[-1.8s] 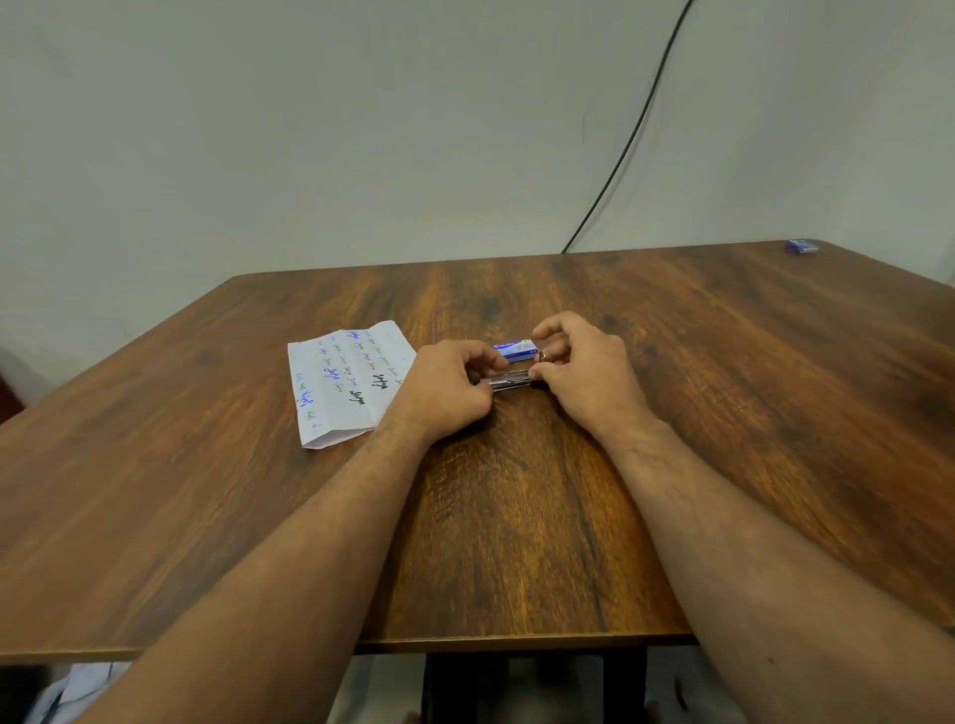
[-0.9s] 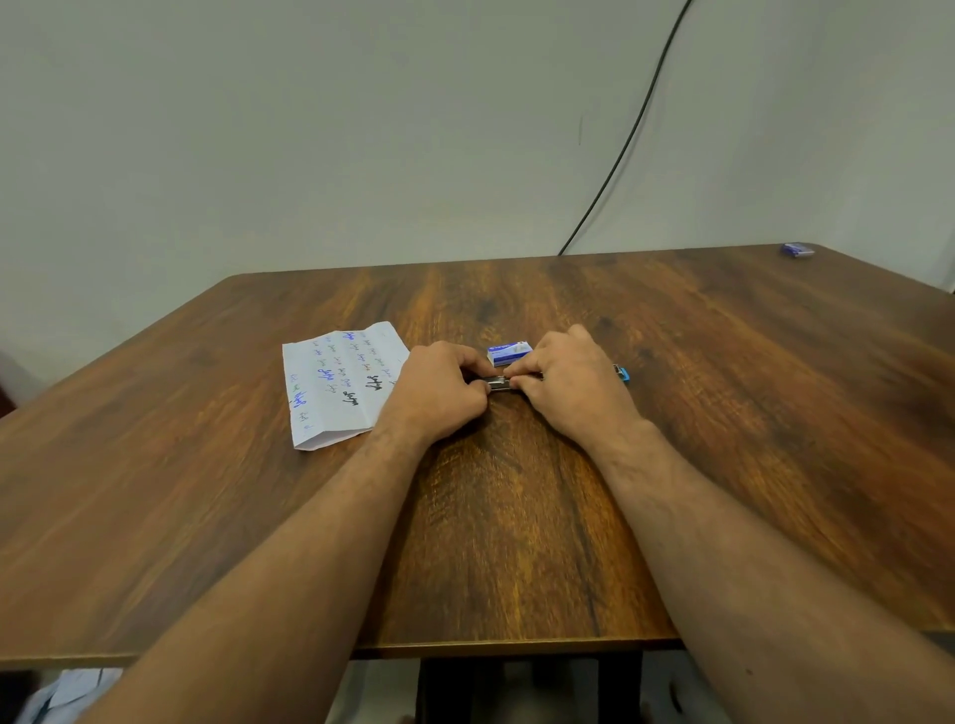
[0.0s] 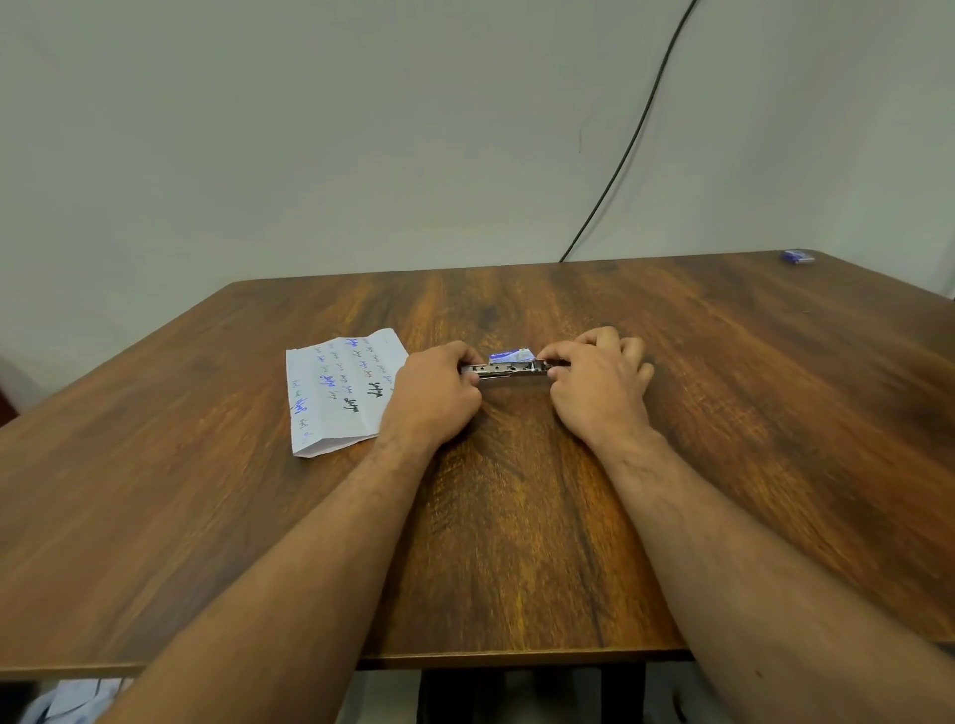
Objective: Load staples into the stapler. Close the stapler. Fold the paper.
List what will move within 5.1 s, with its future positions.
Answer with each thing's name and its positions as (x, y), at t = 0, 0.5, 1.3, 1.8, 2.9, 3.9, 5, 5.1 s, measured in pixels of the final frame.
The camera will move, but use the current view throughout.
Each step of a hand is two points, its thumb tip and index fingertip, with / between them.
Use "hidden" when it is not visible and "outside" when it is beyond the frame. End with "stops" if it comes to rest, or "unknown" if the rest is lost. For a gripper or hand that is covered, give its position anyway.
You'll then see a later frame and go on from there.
small metal stapler with blue tips: (522, 369) (528, 357) (512, 362) (521, 353) (519, 378) (503, 388) hidden hidden
white paper with colored handwriting: (345, 391) (345, 391) (345, 391) (345, 391) (345, 391) (390, 383) (480, 352) (490, 359)
left hand: (468, 372)/(486, 366) (464, 370)/(482, 362) (499, 365)/(502, 358) (471, 332)/(483, 343) (447, 372)/(456, 359) (388, 385)/(386, 380) (442, 353)/(444, 339) (450, 359)/(452, 344)
right hand: (552, 366)/(532, 353) (546, 357)/(562, 308) (516, 372)/(503, 339) (490, 362)/(518, 350) (499, 385)/(513, 359) (502, 371)/(489, 371) (528, 340)/(535, 319) (524, 346)/(528, 333)

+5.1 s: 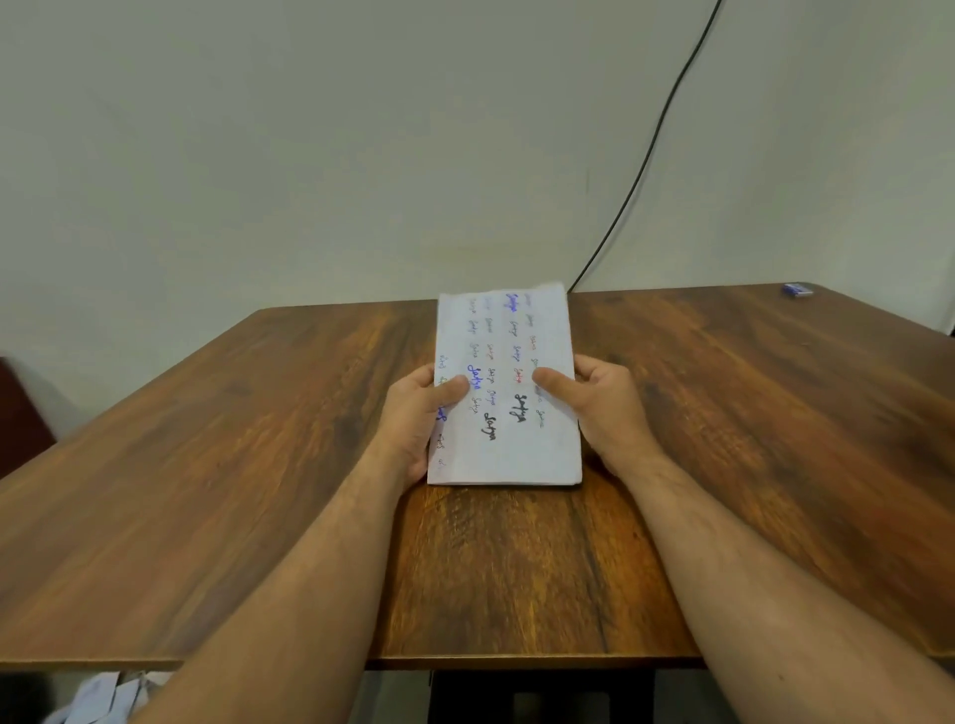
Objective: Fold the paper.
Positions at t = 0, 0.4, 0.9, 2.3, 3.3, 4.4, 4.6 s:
white paper with colored handwriting: (504, 387) (508, 394) (511, 414) (504, 437) (507, 436) (502, 412) (507, 396)
left hand: (467, 386)/(468, 371) (474, 383)/(473, 373) (462, 389)/(475, 376) (485, 402)/(475, 386) (473, 391)/(462, 366) (456, 368)/(456, 356) (471, 381)/(470, 363)
right hand: (535, 375)/(538, 363) (533, 386)/(528, 378) (548, 383)/(529, 369) (524, 396)/(517, 388) (535, 382)/(534, 388) (534, 386)/(532, 370) (542, 375)/(543, 360)

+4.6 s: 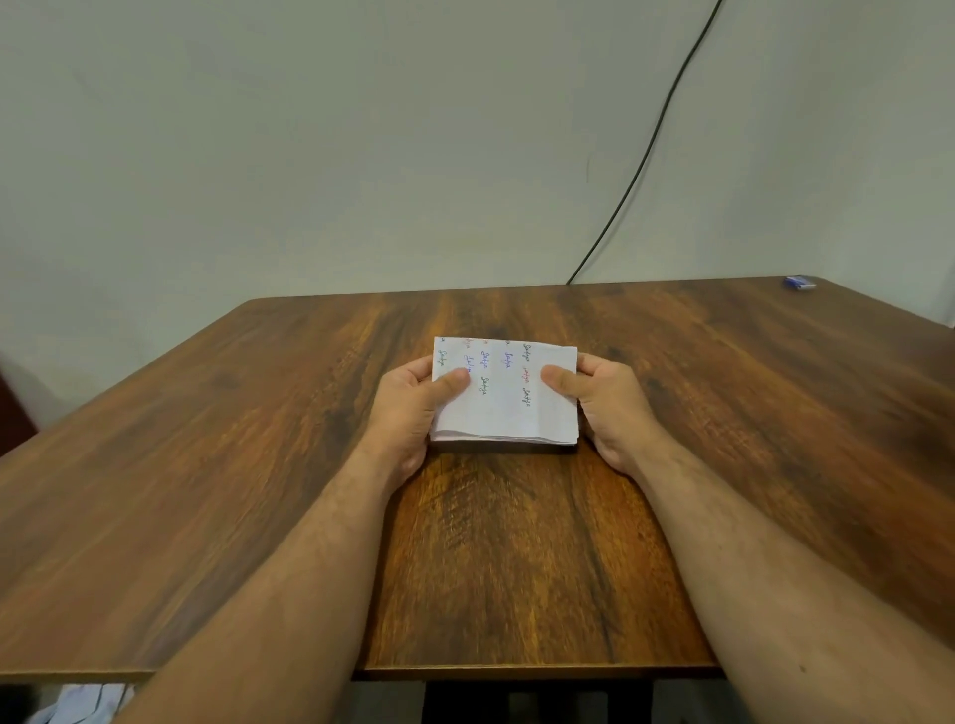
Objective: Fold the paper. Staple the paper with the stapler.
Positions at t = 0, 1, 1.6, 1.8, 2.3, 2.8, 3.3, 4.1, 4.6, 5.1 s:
small metal stapler with blue tips: hidden (530, 409) (506, 401) (507, 388) (507, 389) (512, 400) (516, 399) (513, 402) stops
white paper with colored handwriting: (506, 391) (468, 345) (458, 351) (460, 354) (467, 344) (474, 348) (476, 348) (488, 348) stops
left hand: (467, 375)/(466, 357) (444, 367)/(434, 338) (450, 370)/(445, 338) (456, 373)/(448, 340) (457, 372)/(448, 337) (475, 383)/(454, 335) (481, 386)/(450, 330) (470, 378)/(461, 328) (477, 381)/(460, 328) (475, 369)/(483, 338)
right hand: (542, 369)/(543, 354) (552, 381)/(538, 375) (507, 422)/(505, 398) (499, 414)/(511, 377) (485, 401)/(495, 378) (489, 364)/(484, 388) (497, 370)/(491, 389) (491, 375)/(489, 400) (490, 375)/(490, 404) (487, 378)/(485, 409)

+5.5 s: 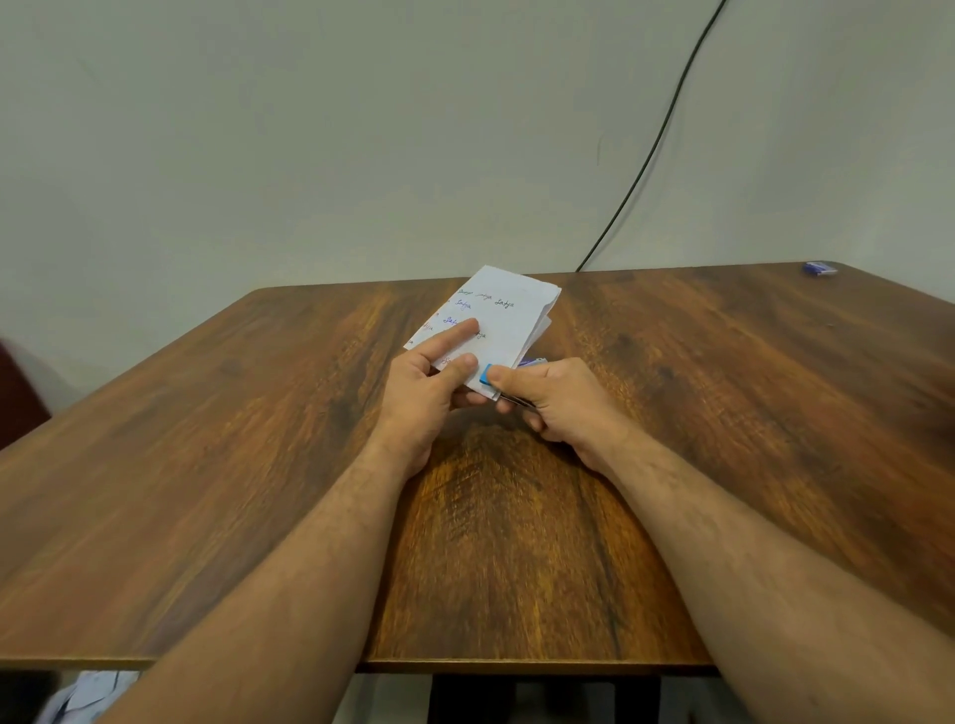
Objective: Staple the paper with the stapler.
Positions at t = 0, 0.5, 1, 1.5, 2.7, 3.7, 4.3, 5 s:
small metal stapler with blue tips: (512, 393) (529, 376) (522, 379) (522, 382) (525, 383) (553, 366) (581, 348) (568, 348)
white paper with colored handwriting: (485, 327) (484, 334) (482, 336) (484, 338) (491, 341) (474, 347) (496, 337) (494, 338)
left hand: (475, 360)/(481, 326) (458, 380)/(489, 349) (456, 379)/(489, 350) (487, 370)/(491, 344) (493, 380)/(492, 332) (464, 387)/(477, 339) (483, 348)/(480, 333) (522, 360)/(495, 335)
right hand: (489, 364)/(492, 402) (505, 345)/(508, 372) (498, 351)/(501, 377) (500, 356)/(500, 385) (504, 355)/(504, 385) (540, 323)/(524, 350) (525, 352)/(543, 346) (523, 356)/(538, 342)

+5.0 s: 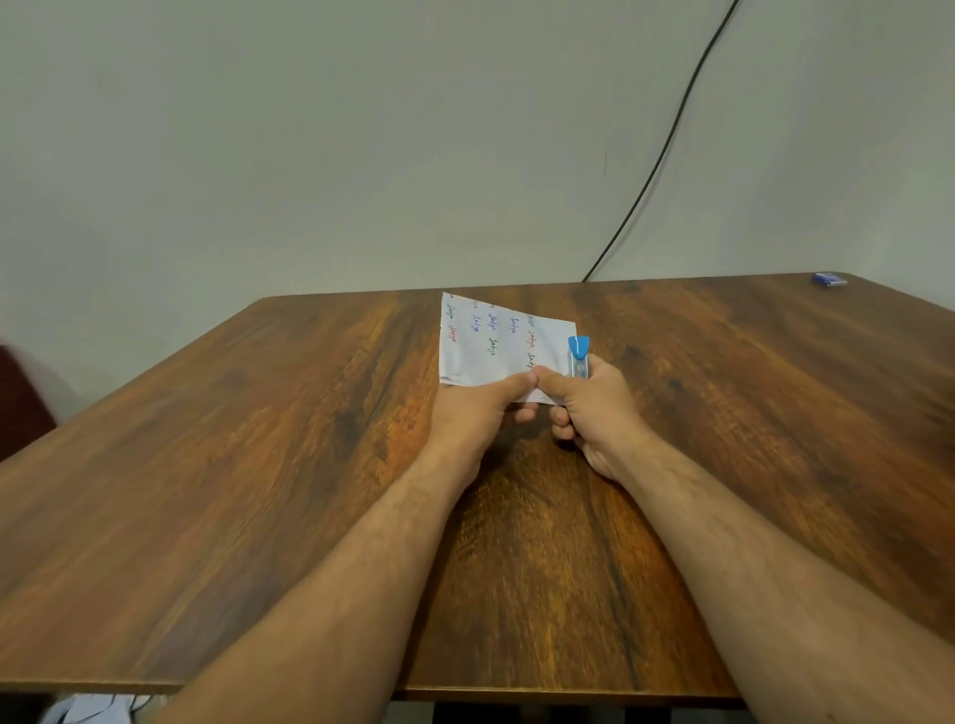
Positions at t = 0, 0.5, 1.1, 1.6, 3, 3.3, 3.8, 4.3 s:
small metal stapler with blue tips: (579, 360) (554, 386) (525, 395) (528, 392) (546, 394) (548, 395) (572, 382) (575, 366)
white paper with colored handwriting: (504, 349) (451, 335) (442, 332) (453, 325) (479, 330) (482, 331) (486, 335) (464, 357)
left hand: (533, 372)/(506, 347) (490, 351)/(442, 325) (484, 356)/(458, 336) (498, 360)/(480, 337) (515, 370)/(499, 343) (518, 369)/(498, 342) (519, 372)/(498, 343) (545, 378)/(546, 364)
right hand: (533, 368)/(549, 354) (545, 351)/(532, 383) (510, 363)/(496, 368) (515, 354)/(496, 382) (528, 357)/(518, 376) (529, 358)/(518, 373) (538, 354)/(535, 361) (536, 383)/(538, 371)

